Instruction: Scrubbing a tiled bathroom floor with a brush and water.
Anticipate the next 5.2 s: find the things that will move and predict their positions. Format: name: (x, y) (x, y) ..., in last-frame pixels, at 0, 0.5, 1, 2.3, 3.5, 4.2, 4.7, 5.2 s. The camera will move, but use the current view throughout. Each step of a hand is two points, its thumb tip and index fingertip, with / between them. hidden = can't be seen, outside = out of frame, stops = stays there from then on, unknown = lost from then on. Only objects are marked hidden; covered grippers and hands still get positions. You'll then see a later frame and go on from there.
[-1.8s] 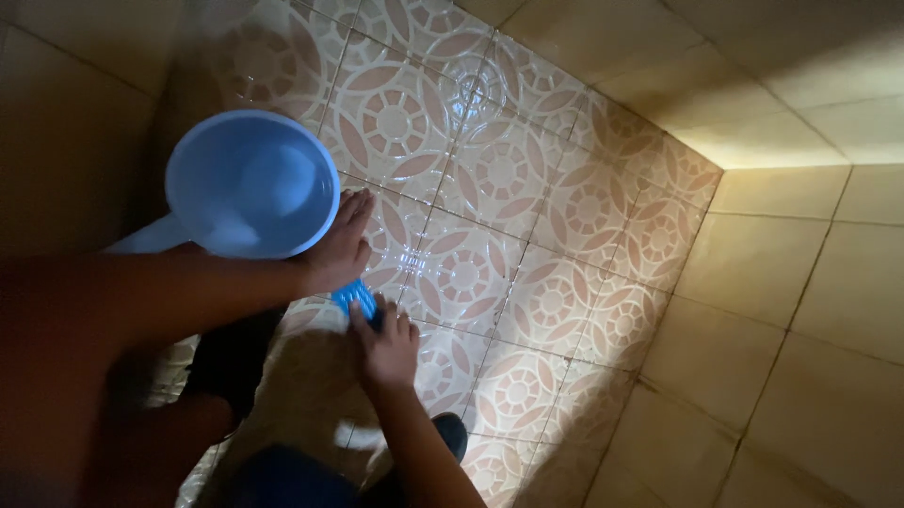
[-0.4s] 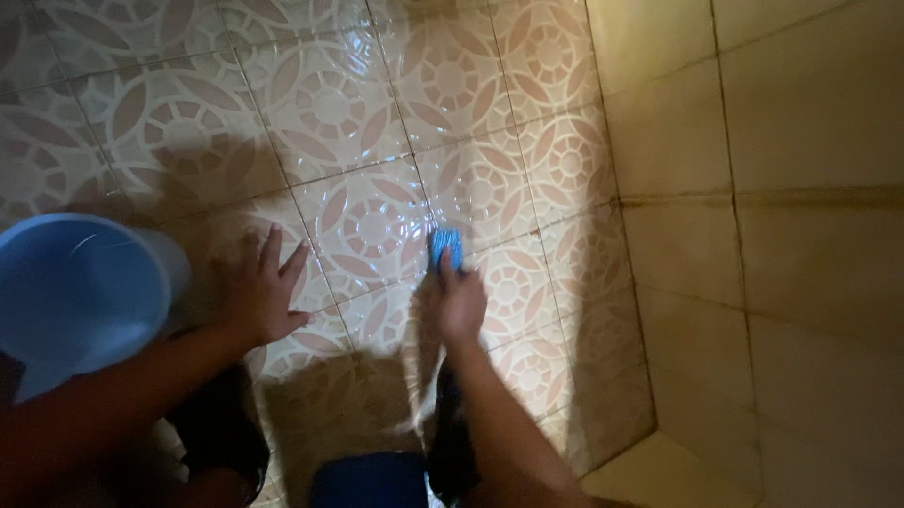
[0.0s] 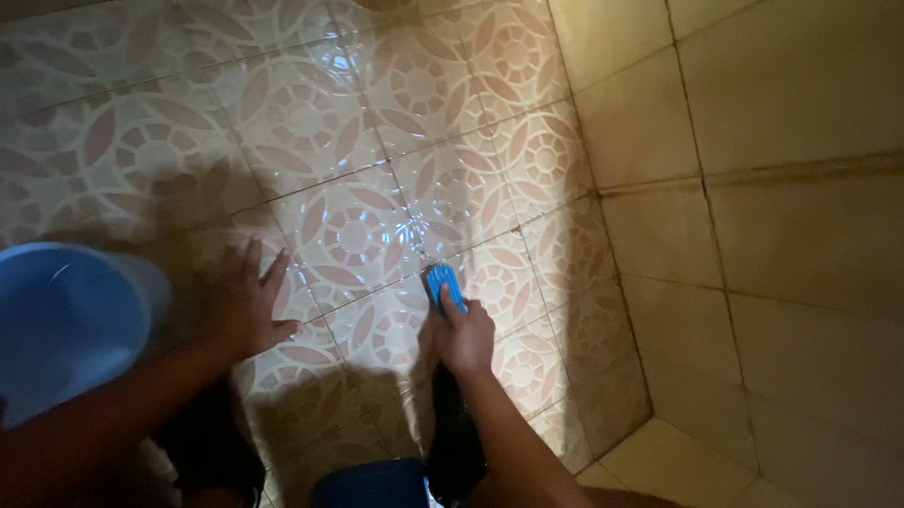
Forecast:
blue scrub brush: (444, 289) (480, 248) (499, 248) (536, 284) (447, 280) (427, 279) (417, 265) (403, 221)
left hand: (295, 327)/(286, 253) (293, 320)/(287, 248) (302, 322)/(284, 245) (296, 317)/(289, 234) (288, 316)/(288, 242) (289, 325)/(287, 243) (281, 321)/(284, 248) (276, 326)/(279, 250)
right hand: (437, 321)/(442, 286) (460, 270)/(481, 240) (484, 268)/(500, 242) (516, 295)/(544, 277) (429, 309)/(446, 275) (415, 311)/(426, 272) (406, 298)/(417, 260) (395, 252)/(400, 215)

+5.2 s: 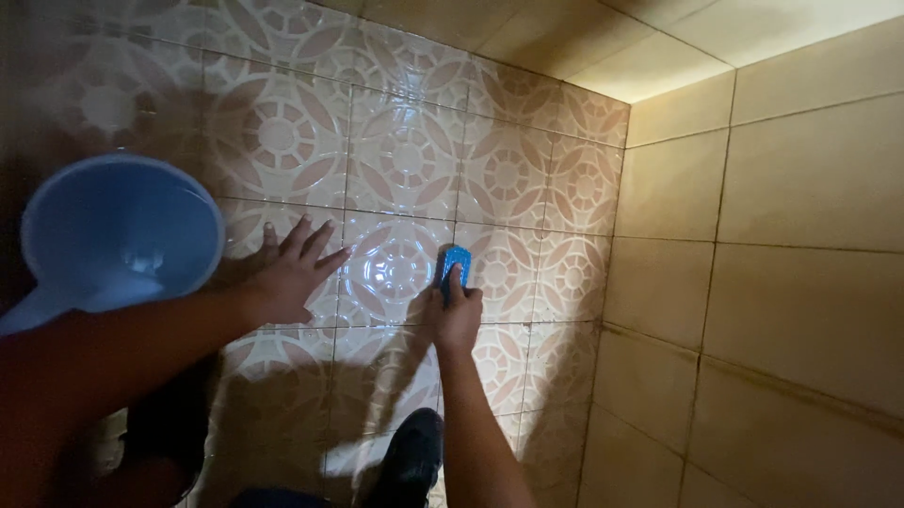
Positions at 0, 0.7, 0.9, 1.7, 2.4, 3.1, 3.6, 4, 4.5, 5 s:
blue scrub brush: (453, 272) (438, 260) (414, 298) (372, 288) (342, 260) (302, 229) (323, 248) (337, 224) (344, 232) (340, 236)
left hand: (307, 315)/(346, 251) (310, 312)/(348, 249) (325, 306)/(345, 238) (326, 293)/(311, 224) (306, 287)/(275, 218) (292, 272)/(267, 210) (294, 278)/(277, 221) (155, 171)/(169, 180) (155, 223)/(163, 230) (281, 222)/(271, 210)
right hand: (434, 295)/(453, 266) (422, 285)/(436, 257) (406, 328)/(410, 293) (371, 318)/(362, 286) (341, 290)/(328, 255) (303, 273)/(292, 226) (317, 285)/(313, 246) (324, 259)/(331, 224) (333, 265)/(340, 232) (330, 269)/(338, 235)

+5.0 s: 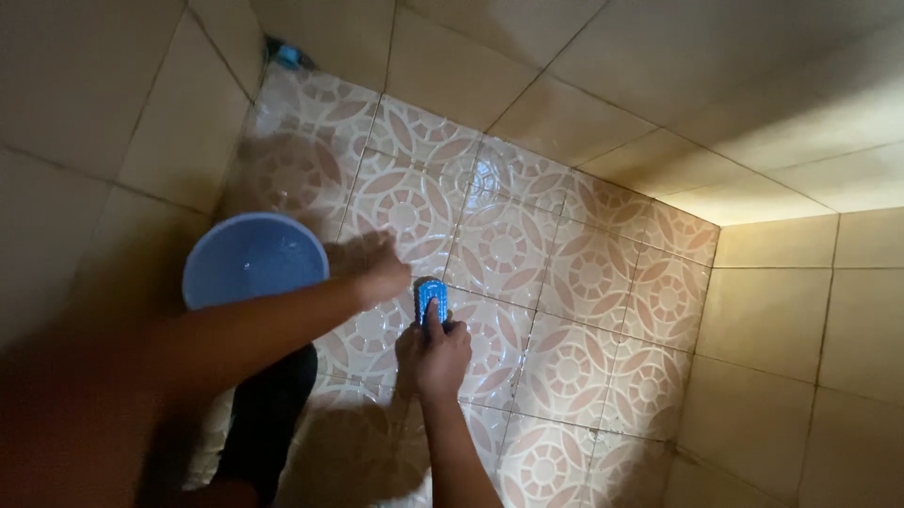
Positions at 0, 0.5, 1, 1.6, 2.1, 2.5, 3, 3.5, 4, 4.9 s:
blue scrub brush: (431, 303) (426, 246) (430, 285) (445, 300) (457, 313) (484, 261) (496, 284) (487, 327) (502, 336) (500, 348)
left hand: (383, 279)/(377, 267) (389, 317)/(387, 250) (387, 321)/(387, 253) (385, 324)/(398, 261) (399, 323)/(411, 260) (402, 322)/(414, 260) (402, 324)/(420, 263) stops
right hand: (416, 331)/(430, 302) (414, 276)/(424, 246) (433, 317)/(426, 282) (437, 327)/(443, 293) (444, 334)/(456, 303) (465, 291)/(479, 263) (475, 309)/(491, 283) (466, 348)/(484, 322) (481, 353)/(500, 329) (489, 374)/(502, 355)

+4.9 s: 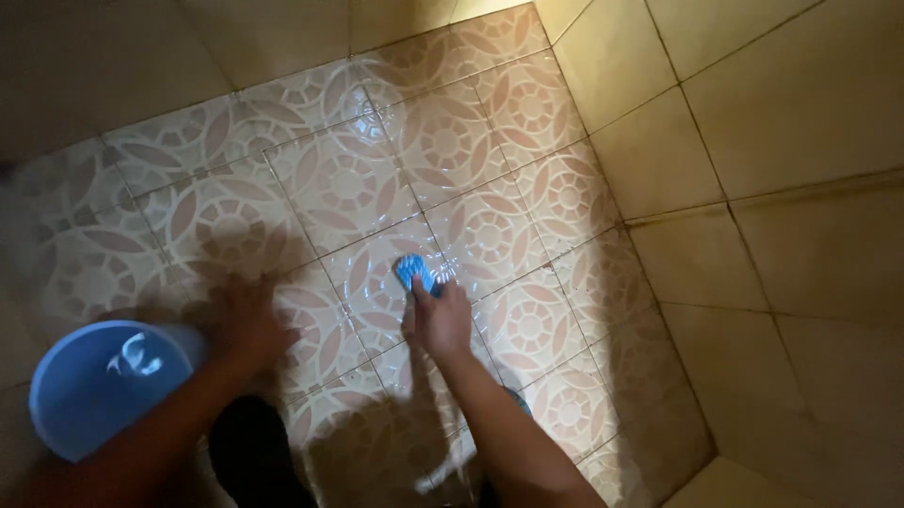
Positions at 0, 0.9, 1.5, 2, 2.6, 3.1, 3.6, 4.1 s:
blue scrub brush: (415, 278) (441, 292) (435, 211) (424, 199) (406, 209) (374, 259) (349, 260) (332, 235)
left hand: (298, 335)/(273, 279) (306, 306)/(320, 297) (300, 304)/(284, 224) (294, 295)/(278, 228) (298, 297)/(281, 233) (291, 300)/(280, 236) (289, 297)/(279, 235) (288, 299)/(271, 239)
right hand: (423, 305)/(420, 282) (431, 314)/(440, 279) (421, 233)/(440, 197) (411, 226)/(423, 189) (399, 238)/(402, 199) (372, 288)/(370, 245) (348, 285)/(343, 244) (329, 265)/(323, 221)

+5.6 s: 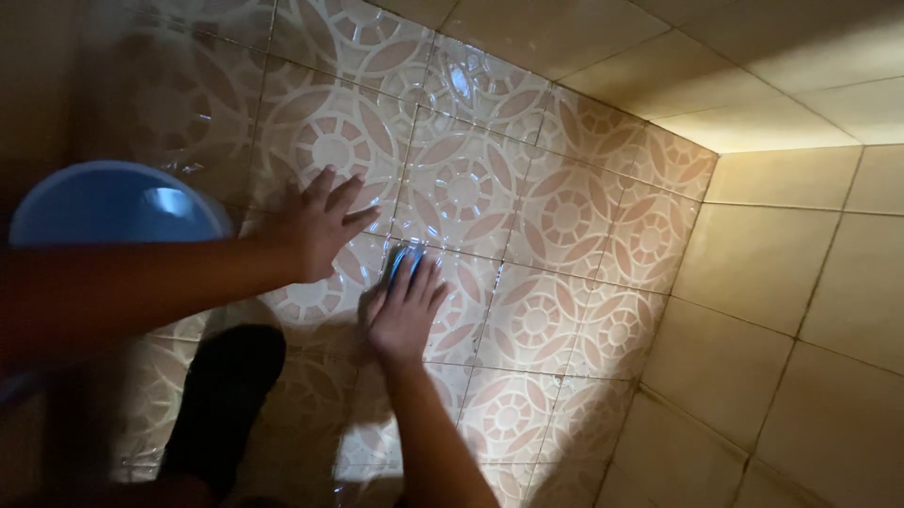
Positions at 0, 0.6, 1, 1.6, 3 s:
blue scrub brush: (407, 268) (438, 282) (455, 282) (483, 284) (492, 311)
left hand: (327, 264)/(372, 207) (331, 269)/(376, 208) (332, 267)/(376, 208) (344, 267)/(379, 203) (350, 272)/(391, 211)
right hand: (379, 289)/(408, 251) (410, 301)/(445, 270) (426, 298)/(463, 271) (455, 295)/(492, 270) (472, 327)/(498, 306)

